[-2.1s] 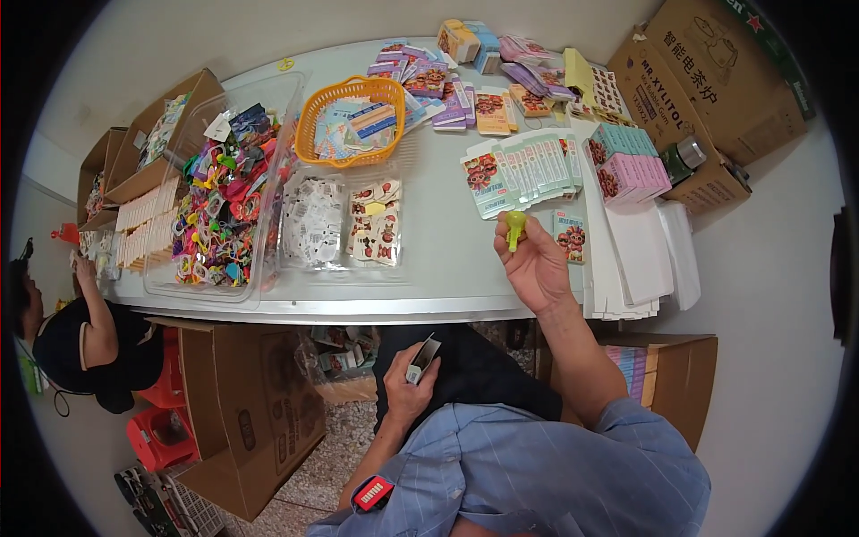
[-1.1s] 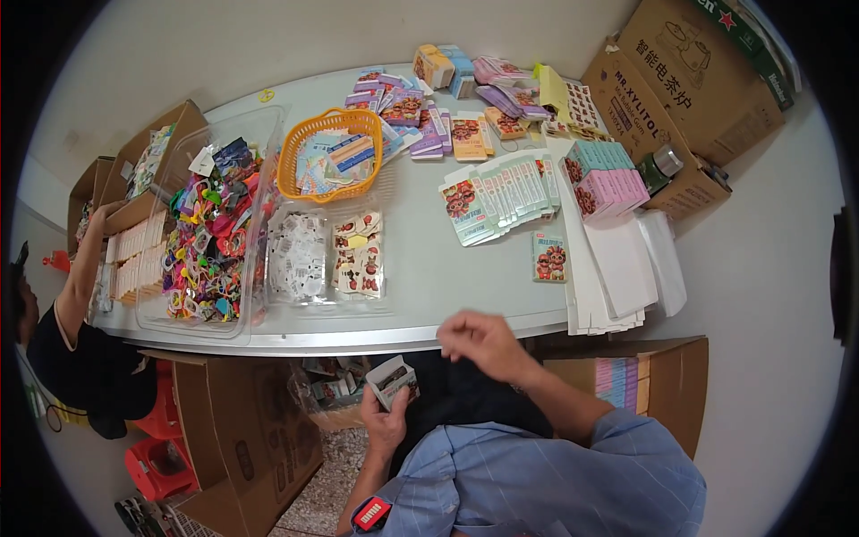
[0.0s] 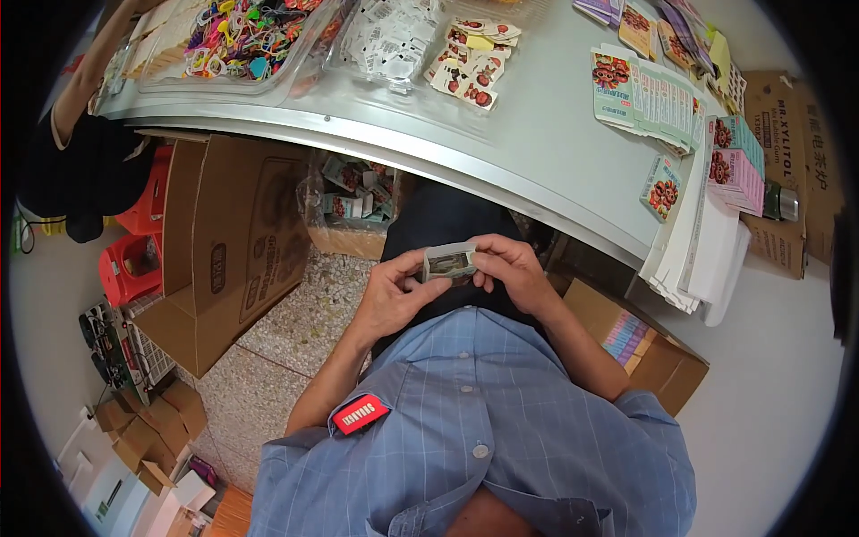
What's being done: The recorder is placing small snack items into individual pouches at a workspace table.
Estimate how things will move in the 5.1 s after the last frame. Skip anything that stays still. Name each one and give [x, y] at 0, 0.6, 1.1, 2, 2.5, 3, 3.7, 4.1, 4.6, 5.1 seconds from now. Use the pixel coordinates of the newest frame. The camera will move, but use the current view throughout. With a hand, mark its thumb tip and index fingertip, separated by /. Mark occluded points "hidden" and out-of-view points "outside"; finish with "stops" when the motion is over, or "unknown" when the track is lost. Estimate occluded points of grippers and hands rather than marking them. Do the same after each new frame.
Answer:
mint-green cartoon carton: [450, 264] [452, 254] [449, 245] [462, 225] [471, 234] [458, 242] [458, 253] [455, 256] [452, 260] [451, 264]
orange-red looped plastic toy: hidden hidden outside [456, 195] [467, 231] [469, 233] [459, 250] [456, 251] hidden hidden
left hand: [442, 280]/[441, 249] [448, 267]/[447, 242] [446, 261]/[443, 233] [459, 239]/[452, 197] [474, 253]/[468, 212] [458, 259]/[453, 228] [451, 269]/[450, 238] [427, 249]/[439, 240] [436, 255]/[439, 237] [436, 257]/[437, 241]
right hand: [478, 256]/[463, 251] outside outside [487, 192]/[476, 174] [492, 230]/[482, 215] [518, 204]/[503, 202] [488, 239]/[474, 233] [474, 243]/[458, 233] [468, 251]/[461, 237] [468, 251]/[460, 237]

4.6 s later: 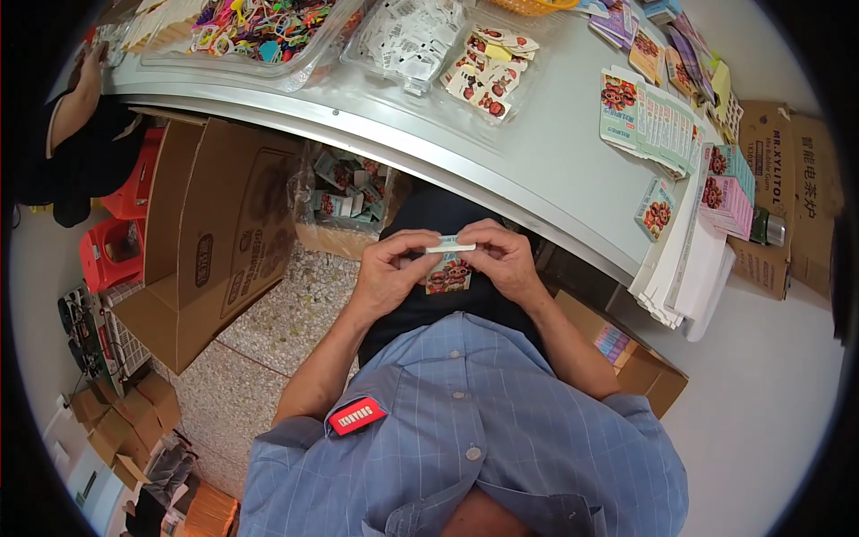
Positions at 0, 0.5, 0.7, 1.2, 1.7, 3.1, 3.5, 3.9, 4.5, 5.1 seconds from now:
mint-green cartoon carton: [450, 266] [448, 270] [450, 274] [457, 301] [459, 306] [455, 309] [551, 216] [675, 212] stops
mint-green cartoon carton: [619, 107] [619, 107] [619, 107] [619, 107] [619, 107] [619, 107] [619, 107] [619, 107] [617, 103] [545, 172]
left hand: [434, 261]/[438, 243] [434, 262]/[436, 246] [436, 261]/[439, 247] [440, 275]/[444, 268] [440, 278]/[445, 273] [442, 294]/[446, 278] [514, 225]/[506, 189] [496, 248]/[493, 226] [489, 252]/[489, 235] [494, 286]/[487, 162]
right hand: [465, 258]/[459, 243] [467, 258]/[459, 244] [466, 257]/[459, 245] [469, 273]/[460, 267] [471, 274]/[463, 275] [468, 290]/[467, 273] [542, 254]/[579, 221] [655, 198]/[698, 192] [603, 107]/[647, 108] [580, 171]/[559, 159]

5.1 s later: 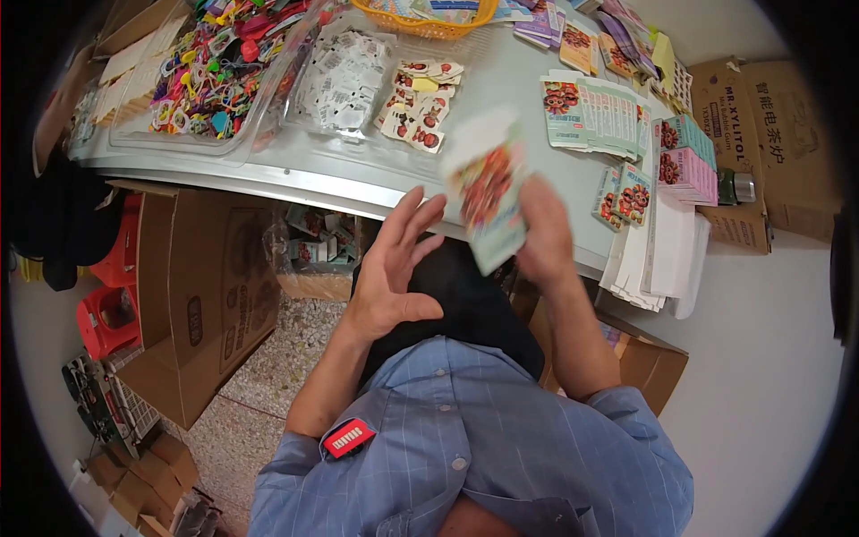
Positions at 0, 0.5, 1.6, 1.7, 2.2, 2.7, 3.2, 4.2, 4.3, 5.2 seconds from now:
mint-green cartoon carton: [486, 191] [422, 276] [419, 318] [418, 317] [429, 331] [422, 325] [422, 329] [385, 289] [374, 282] [406, 284]
left hand: [445, 309]/[424, 195] [454, 304]/[446, 247] [405, 313]/[403, 298] [404, 311]/[402, 293] [416, 323]/[417, 311] [402, 314]/[408, 307] [400, 314]/[406, 308] [367, 284]/[369, 257] [367, 282]/[352, 247] [415, 304]/[384, 254]
right hand: [519, 182]/[499, 175] [445, 290]/[429, 273] [423, 299]/[432, 297] [425, 301]/[429, 292] [437, 314]/[432, 305] [429, 306]/[420, 301] [433, 312]/[421, 305] [416, 331]/[406, 328] [412, 332]/[401, 329] outside

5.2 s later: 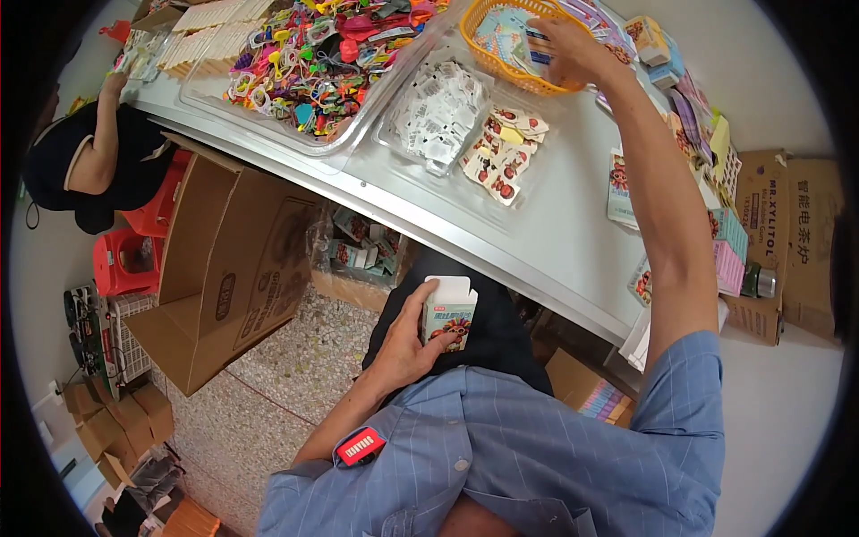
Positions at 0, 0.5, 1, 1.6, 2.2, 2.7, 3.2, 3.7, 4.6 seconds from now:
mint-green cartoon carton: [450, 315] [444, 303] [481, 278] [485, 273] [496, 297] [488, 295] [482, 293] [478, 290] [472, 275]
blue and tan flat packet: [541, 46] [547, 50] [596, 44] [581, 156] [523, 274] [492, 287] [484, 283] [479, 283] [470, 272]
small cartoon sticker card: hidden hidden hidden hidden hidden hidden [517, 154] [521, 136] [504, 117]
left hand: [453, 336]/[435, 283] [455, 328]/[420, 272] [488, 307]/[453, 239] [491, 304]/[459, 230] [496, 315]/[480, 241] [484, 322]/[467, 255] [480, 318]/[462, 254] [479, 317]/[456, 252] [470, 303]/[446, 244]
right hand: [546, 50]/[537, 21] [558, 48]/[559, 33] [604, 40]/[593, 41] [600, 145]/[600, 113] [543, 257]/[535, 238] [529, 158]/[538, 140] [513, 165]/[530, 164] [538, 146]/[536, 140] [489, 128]/[486, 108]

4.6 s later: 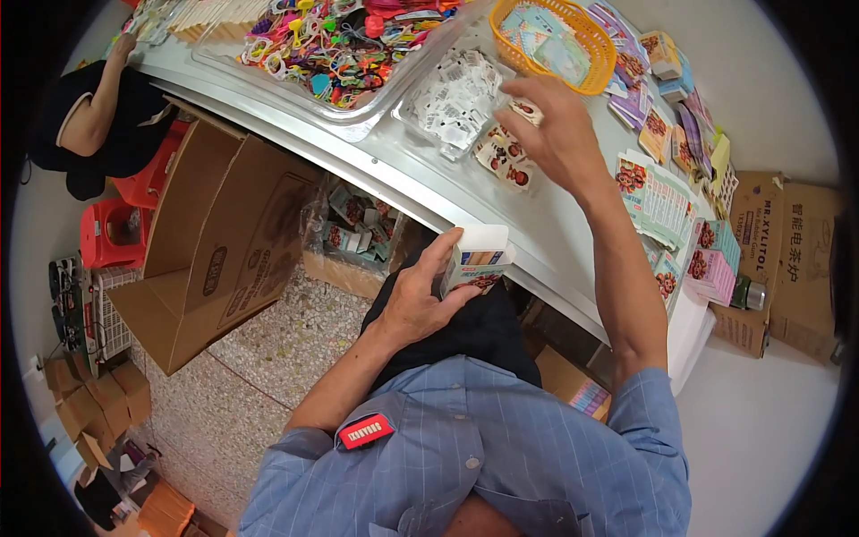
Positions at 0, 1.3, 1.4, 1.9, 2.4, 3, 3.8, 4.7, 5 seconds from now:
mint-green cartoon carton: [478, 263] [467, 264] [466, 264] [454, 252] [446, 233] [455, 241] [442, 265] [454, 231] [447, 227]
blue and tan flat packet: [481, 258] [470, 257] [469, 257] [455, 244] [447, 223] [458, 234] [445, 260] [438, 217] [438, 218]
small clear and white sachet: hidden [465, 106] [466, 105] [474, 79] [475, 167] hidden hidden hidden hidden
red plastic toy: hidden hidden hidden hidden hidden hidden [369, 10] [445, 219] [444, 224]
right hand: [509, 119]/[508, 99] [461, 117]/[461, 95] [461, 118]/[461, 99] [485, 87]/[488, 83] [497, 163]/[502, 150] [495, 171]/[490, 153] [377, 6]/[384, 6] [469, 214]/[459, 199] [468, 237]/[457, 220]

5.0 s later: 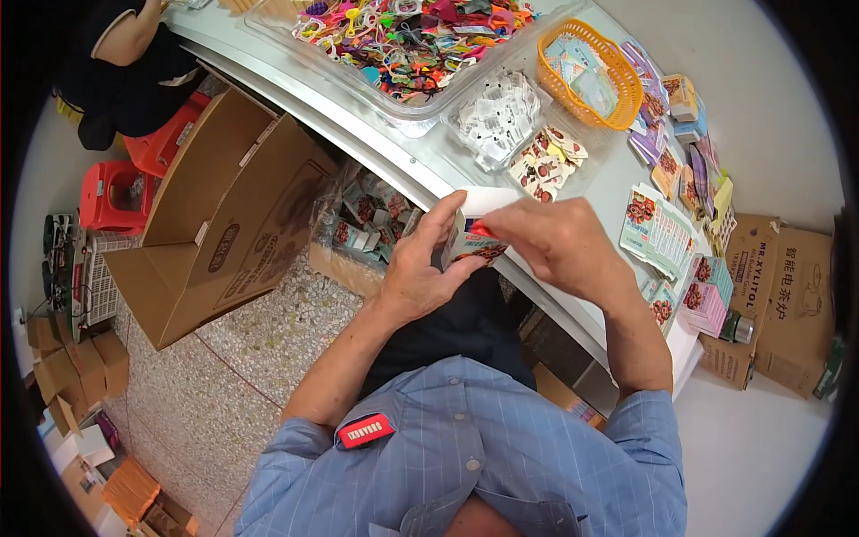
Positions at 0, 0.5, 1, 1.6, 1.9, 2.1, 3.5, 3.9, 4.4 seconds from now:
mint-green cartoon carton: [478, 234] [465, 231] [463, 230] [461, 233] [462, 206] [484, 212] [457, 315] [465, 313] [455, 319]
blue and tan flat packet: [470, 224] [473, 225] [477, 226] [474, 226] [473, 193] [491, 198] hidden hidden hidden
red plastic toy: [482, 230] [465, 222] [456, 229] [454, 228] [451, 197] [475, 203] hidden hidden hidden
clear bag with dark trinket: hidden hidden hidden [407, 20] [518, 68] [541, 144] [456, 317] [464, 314] hidden
left hand: [481, 266]/[458, 192] [465, 258]/[440, 195] [465, 261]/[436, 196] [465, 260]/[434, 196] [472, 234]/[426, 164] [489, 240]/[450, 165] [456, 332]/[455, 286] [456, 324]/[467, 297] [446, 313]/[448, 293]
right hand: [502, 245]/[495, 227] [475, 269]/[469, 223] [441, 36]/[446, 27] [425, 3]/[430, 9] [530, 38]/[521, 48] [563, 131]/[554, 137] [490, 314]/[475, 306] [480, 310]/[472, 303] [473, 315]/[468, 302]

